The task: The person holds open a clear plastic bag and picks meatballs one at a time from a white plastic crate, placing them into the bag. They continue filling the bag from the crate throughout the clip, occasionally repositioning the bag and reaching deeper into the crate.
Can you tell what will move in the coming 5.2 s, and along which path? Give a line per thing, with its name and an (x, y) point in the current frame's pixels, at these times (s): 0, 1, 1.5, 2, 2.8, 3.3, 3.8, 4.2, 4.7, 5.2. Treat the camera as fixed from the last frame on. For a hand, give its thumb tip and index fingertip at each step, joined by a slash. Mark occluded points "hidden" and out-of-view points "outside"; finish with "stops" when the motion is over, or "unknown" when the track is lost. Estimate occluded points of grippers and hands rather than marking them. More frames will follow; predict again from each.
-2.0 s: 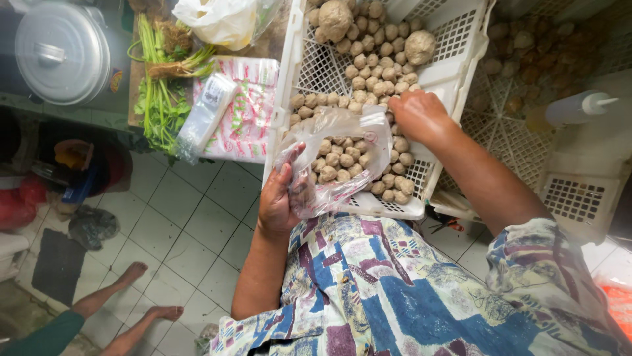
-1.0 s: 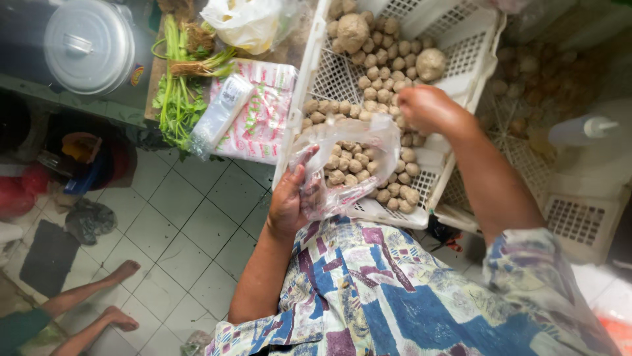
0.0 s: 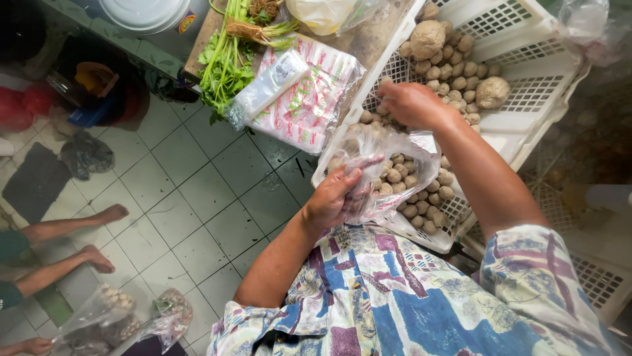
clear plastic bag: (387, 173) (388, 175) (386, 171) (386, 172) (386, 175) (390, 173) (386, 171) (393, 180) (390, 177) (399, 180)
left hand: (358, 170)/(381, 159) (352, 174)/(374, 171) (348, 166)/(371, 149) (350, 165)/(374, 147) (353, 163)/(376, 146) (353, 169)/(378, 168) (352, 174)/(369, 182) (350, 173)/(369, 179) (349, 164)/(374, 149) (352, 162)/(378, 146)
right hand: (384, 104)/(380, 92) (419, 111)/(415, 104) (403, 117)/(400, 105) (401, 114)/(398, 97) (409, 132)/(405, 124) (401, 111)/(404, 98) (434, 99)/(435, 96) (412, 103)/(416, 91) (418, 135)/(414, 127) (437, 116)/(434, 107)

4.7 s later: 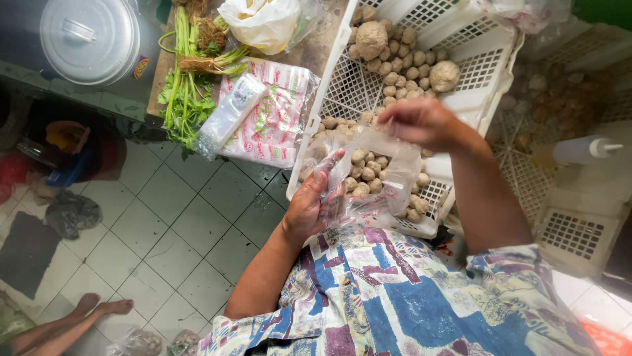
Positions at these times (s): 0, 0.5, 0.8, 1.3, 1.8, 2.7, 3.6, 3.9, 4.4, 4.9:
right hand: (382, 130)/(377, 123) (399, 108)/(395, 100) (402, 152)/(399, 144) (403, 130)/(399, 122) (397, 102)/(394, 97) (415, 119)/(407, 109) (432, 143)/(427, 136) (412, 166)/(401, 154) (404, 112)/(398, 97) (386, 113)/(383, 107)

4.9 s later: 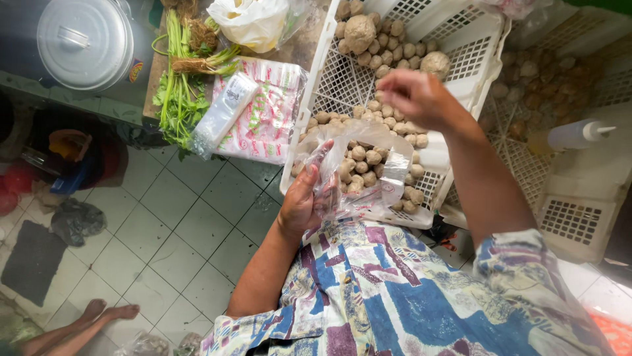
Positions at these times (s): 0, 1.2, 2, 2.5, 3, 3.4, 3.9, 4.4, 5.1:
right hand: (378, 106)/(375, 100) (410, 117)/(403, 111) (416, 119)/(409, 112) (379, 103)/(374, 88) (398, 137)/(390, 130) (380, 80)/(375, 69) (394, 120)/(390, 117) (410, 98)/(403, 91) (396, 99)/(389, 87)

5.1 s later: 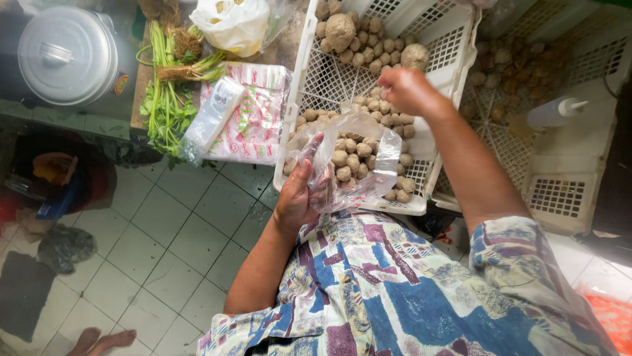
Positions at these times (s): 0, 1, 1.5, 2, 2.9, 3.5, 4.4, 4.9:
clear plastic bag: (351, 160) (351, 161) (354, 161) (356, 163) (352, 159) (344, 131) (341, 142) (341, 143)
left hand: (306, 159)/(322, 135) (306, 162)/(324, 138) (303, 164)/(321, 142) (297, 168)/(313, 146) (312, 147)/(330, 129) (265, 118)/(286, 93) (287, 151)/(307, 127) (294, 147)/(313, 124)
right hand: (380, 94)/(372, 83) (383, 86)/(378, 75) (399, 112)/(395, 106) (371, 82)/(366, 73) (398, 159)/(404, 131) (418, 75)/(410, 89) (401, 172)/(398, 163) (340, 149)/(334, 128)

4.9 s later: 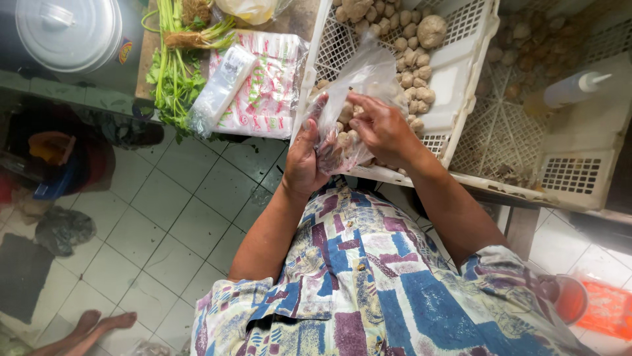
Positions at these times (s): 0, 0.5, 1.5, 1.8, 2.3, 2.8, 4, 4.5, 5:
clear plastic bag: (357, 114) (362, 116) (368, 115) (371, 113) (373, 110) (377, 112) (373, 112) (366, 114) (361, 117)
left hand: (310, 117)/(328, 94) (311, 122)/(332, 97) (367, 137)/(368, 124) (324, 98)/(332, 104) (326, 116)/(327, 94) (332, 117)/(342, 100) (331, 112)/(345, 99) (310, 120)/(324, 109) (306, 118)/(322, 105)
right hand: (355, 121)/(349, 99) (423, 158)/(423, 157) (420, 87)/(429, 73) (406, 69)/(408, 71) (430, 98)/(441, 89) (416, 174)/(413, 165) (412, 112)/(406, 102) (415, 105)/(415, 107) (414, 77)/(405, 75)

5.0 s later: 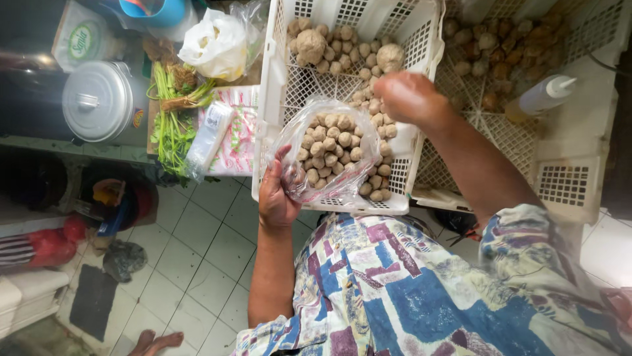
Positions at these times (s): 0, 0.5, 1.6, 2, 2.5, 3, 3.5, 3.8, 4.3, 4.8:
left hand: (275, 159)/(290, 144) (285, 151)/(301, 137) (280, 161)/(295, 147) (279, 161)/(296, 147) (275, 158)/(293, 145) (277, 163)/(294, 150) (277, 164)/(293, 148) (281, 162)/(297, 146) (281, 162)/(298, 146) (289, 157)/(305, 141)
right hand: (381, 104)/(373, 102) (405, 121)/(402, 114) (387, 109)/(386, 106) (355, 130)/(349, 122) (375, 94)/(370, 89) (366, 119)/(363, 111) (384, 102)/(385, 107) (392, 103)/(391, 92) (337, 81)/(329, 71) (375, 88)/(376, 77)

